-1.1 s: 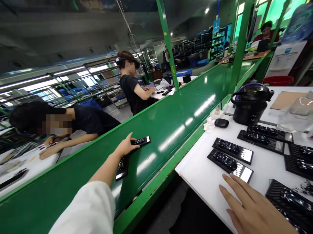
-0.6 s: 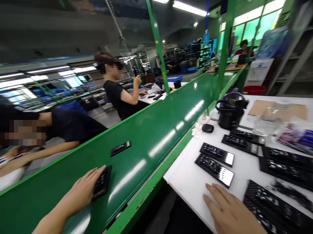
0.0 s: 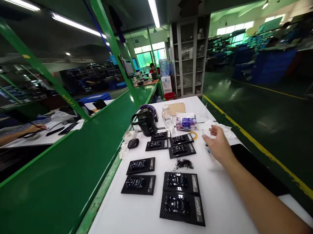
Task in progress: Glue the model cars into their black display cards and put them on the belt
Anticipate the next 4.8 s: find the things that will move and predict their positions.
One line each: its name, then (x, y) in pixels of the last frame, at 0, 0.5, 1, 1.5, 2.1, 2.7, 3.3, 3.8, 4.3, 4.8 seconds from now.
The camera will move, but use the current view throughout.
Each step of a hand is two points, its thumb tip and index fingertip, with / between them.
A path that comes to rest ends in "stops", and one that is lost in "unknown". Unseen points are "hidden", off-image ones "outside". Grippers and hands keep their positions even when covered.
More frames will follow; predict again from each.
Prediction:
black display card with model car: outside (151, 174) (163, 163) (157, 163) (157, 163) (156, 163) (162, 159) (150, 180) (138, 203) (126, 188)
glue syringe with blue tip: (211, 139) (211, 134) (187, 136) (187, 144) (185, 144) (184, 143) (176, 139) (210, 146) (214, 145) (214, 142)
right hand: (206, 134)/(210, 126) (206, 136)/(205, 130) (188, 114)/(176, 147) (181, 124)/(177, 153) (180, 125)/(177, 154) (180, 124)/(177, 154) (164, 143)/(168, 150) (202, 134)/(205, 142) (210, 134)/(210, 140) (198, 168)/(197, 170)

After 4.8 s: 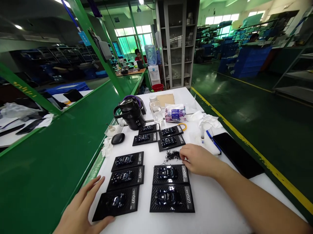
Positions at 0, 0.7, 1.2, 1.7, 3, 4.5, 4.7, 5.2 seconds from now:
tiny black plastic part: hidden hidden (174, 154) (154, 158) (156, 167) (158, 162) (158, 162) (148, 159)
left hand: (109, 207)/(104, 178) (131, 166)/(130, 151) (156, 161)/(159, 154) (147, 159)/(151, 161) (155, 168)/(157, 174) (154, 165)/(156, 165) (154, 164)/(156, 165) (139, 162)/(142, 163)
right hand: (186, 159)/(185, 162) (187, 157)/(187, 161) (178, 153)/(175, 153) (160, 161)/(156, 157) (162, 171)/(156, 178) (160, 161)/(164, 164) (159, 163)/(162, 166) (160, 160)/(160, 163)

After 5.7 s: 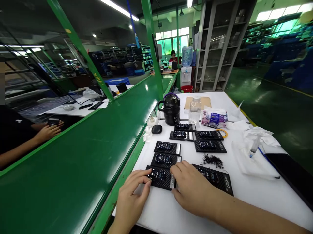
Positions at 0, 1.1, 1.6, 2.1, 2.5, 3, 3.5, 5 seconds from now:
black display card with model car: (159, 177) (154, 182) stops
left hand: (148, 179)/(150, 183) (151, 181)/(152, 180) (152, 179)/(151, 167) (152, 180)/(151, 168) (152, 179)/(150, 166) (152, 180)/(151, 166) (153, 179)/(150, 161) (152, 178)/(148, 159)
right hand: (178, 188)/(172, 181) (167, 197)/(158, 182) stops

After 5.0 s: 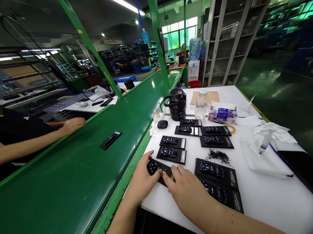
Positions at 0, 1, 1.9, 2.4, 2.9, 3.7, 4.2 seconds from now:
black display card with model car: (159, 172) (159, 172) (13, 220) (4, 212) hidden hidden hidden
black display card with model car: (111, 140) (111, 140) (111, 140) (80, 155) (178, 136) (218, 168) (217, 166)
glue syringe with blue tip: (266, 142) (266, 142) (266, 142) (266, 142) (310, 123) (284, 155) (281, 154)
left hand: (158, 168)/(153, 152) (150, 170)/(159, 154) (2, 225)/outside (99, 161)/(90, 152) (154, 152)/(154, 128) (214, 174)/(216, 146) (215, 175)/(216, 148)

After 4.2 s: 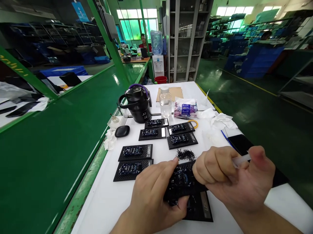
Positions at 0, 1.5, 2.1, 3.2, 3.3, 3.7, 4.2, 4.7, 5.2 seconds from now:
black display card with model car: (183, 181) (152, 176) (130, 209) (128, 211) stops
glue syringe with blue tip: (239, 161) (232, 122) (220, 129) stops
tiny black plastic part: hidden hidden hidden (168, 167) (166, 169) (163, 169) (168, 171) (168, 178) (167, 178)
left hand: (182, 192)/(180, 161) (148, 183)/(144, 155) (121, 213)/(128, 188) (170, 170)/(169, 166) (168, 172)/(168, 171) (160, 171)/(165, 173) (163, 171)/(168, 174) (163, 177)/(165, 185) (164, 179)/(165, 188)
right hand: (266, 144)/(238, 177) (232, 112)/(225, 120) (202, 160)/(202, 162) (173, 168)/(167, 171) (170, 171)/(165, 174) (170, 179)/(164, 170) (173, 172)/(172, 178) (174, 179)/(173, 186) (174, 180)/(173, 189)

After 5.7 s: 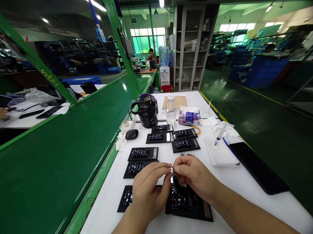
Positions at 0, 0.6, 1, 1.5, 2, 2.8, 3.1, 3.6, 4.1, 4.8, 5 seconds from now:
tiny black plastic part: (173, 168) (135, 170) hidden hidden hidden hidden hidden hidden hidden hidden hidden
left hand: (166, 173)/(171, 173) (131, 174)/(134, 175) (133, 172)/(137, 176) (129, 172)/(132, 176) (134, 173)/(137, 176) (133, 172)/(132, 161) (134, 172)/(132, 161) (134, 172)/(132, 163) (134, 172)/(132, 163) (136, 171)/(130, 160) (135, 171)/(129, 158)
right hand: (173, 169)/(175, 174) (171, 168)/(173, 173) (156, 175)/(154, 170) (151, 182)/(147, 175) (153, 182)/(146, 179) (152, 182)/(139, 173) stops

